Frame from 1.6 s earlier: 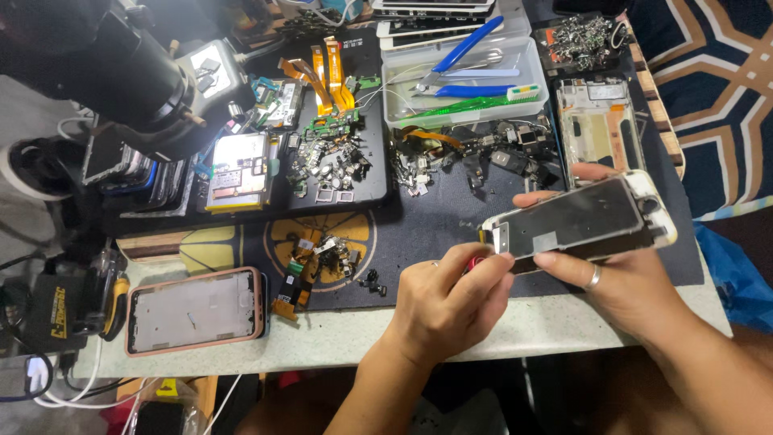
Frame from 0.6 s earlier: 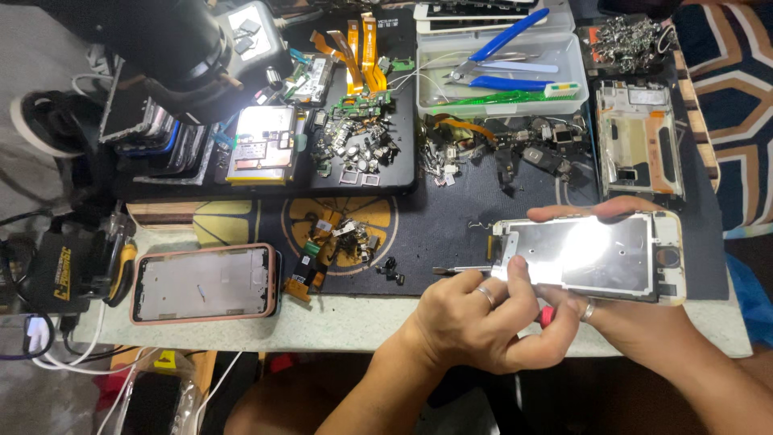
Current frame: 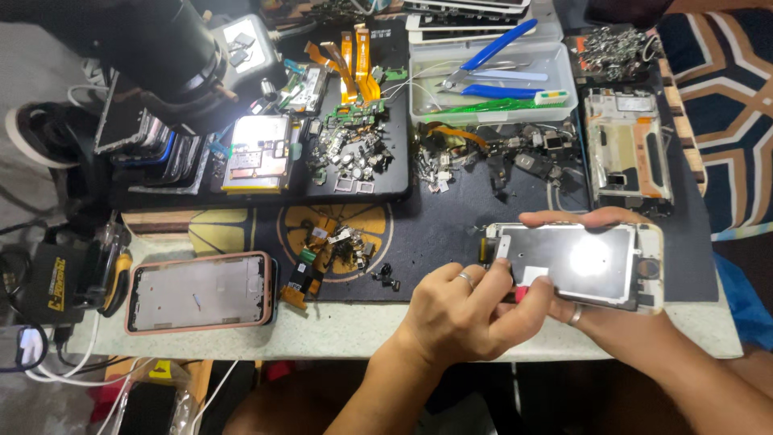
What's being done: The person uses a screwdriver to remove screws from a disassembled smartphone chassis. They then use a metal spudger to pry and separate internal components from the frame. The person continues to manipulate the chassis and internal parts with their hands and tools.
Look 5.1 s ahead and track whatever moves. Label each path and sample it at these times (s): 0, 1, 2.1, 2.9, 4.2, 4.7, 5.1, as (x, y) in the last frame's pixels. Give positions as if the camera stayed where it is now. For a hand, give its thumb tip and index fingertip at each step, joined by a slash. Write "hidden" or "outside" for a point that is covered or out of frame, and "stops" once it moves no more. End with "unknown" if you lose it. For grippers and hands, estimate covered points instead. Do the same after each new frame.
white phone screen assembly: (576, 265) (567, 266) (573, 254) (579, 252) (570, 258) (574, 250) (569, 248)
thin metal shield plate: (566, 261) (550, 252) (541, 223) (526, 214) (514, 212) (519, 206) (524, 208)
red-capped screwdriver: (517, 294) (495, 281) hidden (443, 249) (427, 236) (442, 247) (449, 252)
left hand: (518, 287)/(546, 279) (506, 280)/(524, 267) (485, 239)/(482, 213) (480, 239)/(461, 211) (459, 230)/(445, 206) (482, 245)/(458, 206) (491, 253)/(470, 216)
right hand: (536, 301)/(582, 223) (529, 303)/(562, 218) (550, 299)/(559, 207) (578, 286)/(565, 241) (571, 286)/(547, 229) (577, 269)/(558, 233) (574, 269)/(558, 229)

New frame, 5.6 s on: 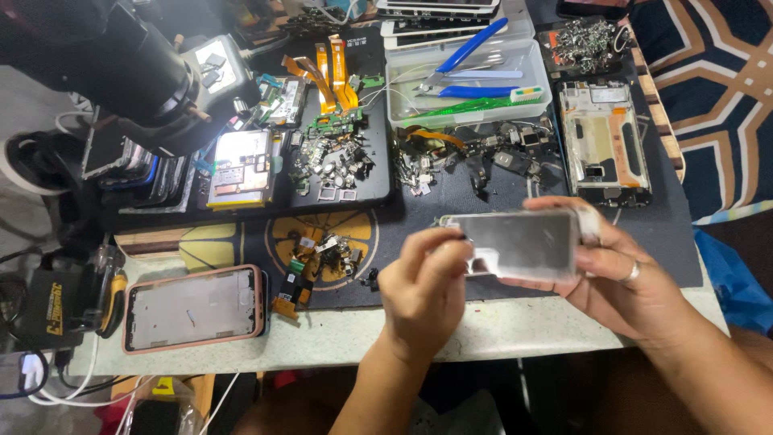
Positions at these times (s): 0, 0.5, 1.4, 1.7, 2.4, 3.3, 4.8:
white phone screen assembly: (531, 242) (533, 244) (514, 279) (512, 282) (525, 249) (525, 246) (538, 265)
thin metal shield plate: (513, 244) (532, 255) (496, 235) (492, 229) (530, 252) (526, 250) (523, 261)
red-capped screwdriver: (455, 268) (482, 284) (415, 275) (409, 263) (473, 305) (486, 309) (478, 323)
left hand: (461, 249)/(465, 242) (482, 270)/(489, 261) (449, 243)/(433, 233) (445, 239)/(429, 226) (471, 282)/(478, 272) (483, 286)/(491, 273) (486, 286)/(462, 304)
right hand: (581, 256)/(529, 208) (593, 243)/(563, 211) (551, 244)/(527, 237) (550, 251)/(534, 245) (582, 218)/(544, 216) (595, 210)/(553, 208) (581, 210)/(548, 228)

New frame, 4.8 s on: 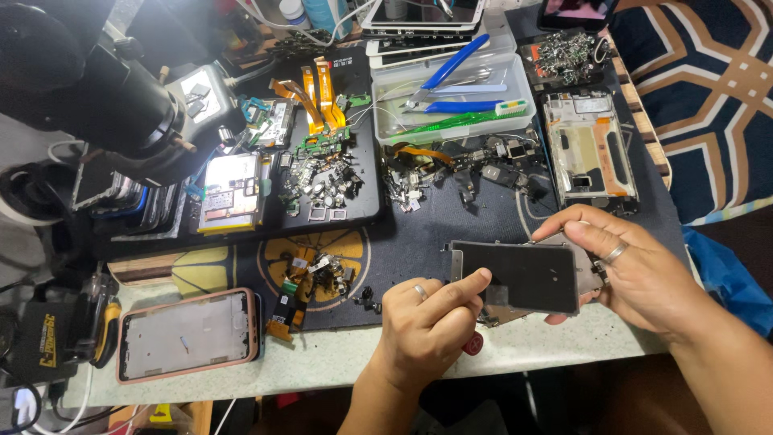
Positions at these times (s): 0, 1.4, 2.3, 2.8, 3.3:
white phone screen assembly: (531, 278) (527, 224) (519, 222) stops
thin metal shield plate: (513, 277) (524, 220) (507, 213) stops
red-capped screwdriver: (471, 342) (472, 285) (461, 225) (457, 244) (456, 258)
left hand: (477, 303)/(454, 322) (497, 256)/(476, 261) (528, 230)/(518, 203) (515, 235)/(509, 202) (503, 244)/(489, 229)
right hand: (571, 221)/(539, 240) (599, 224)/(592, 210) (574, 233)/(570, 226) (563, 236)/(563, 228) (553, 244)/(553, 230)

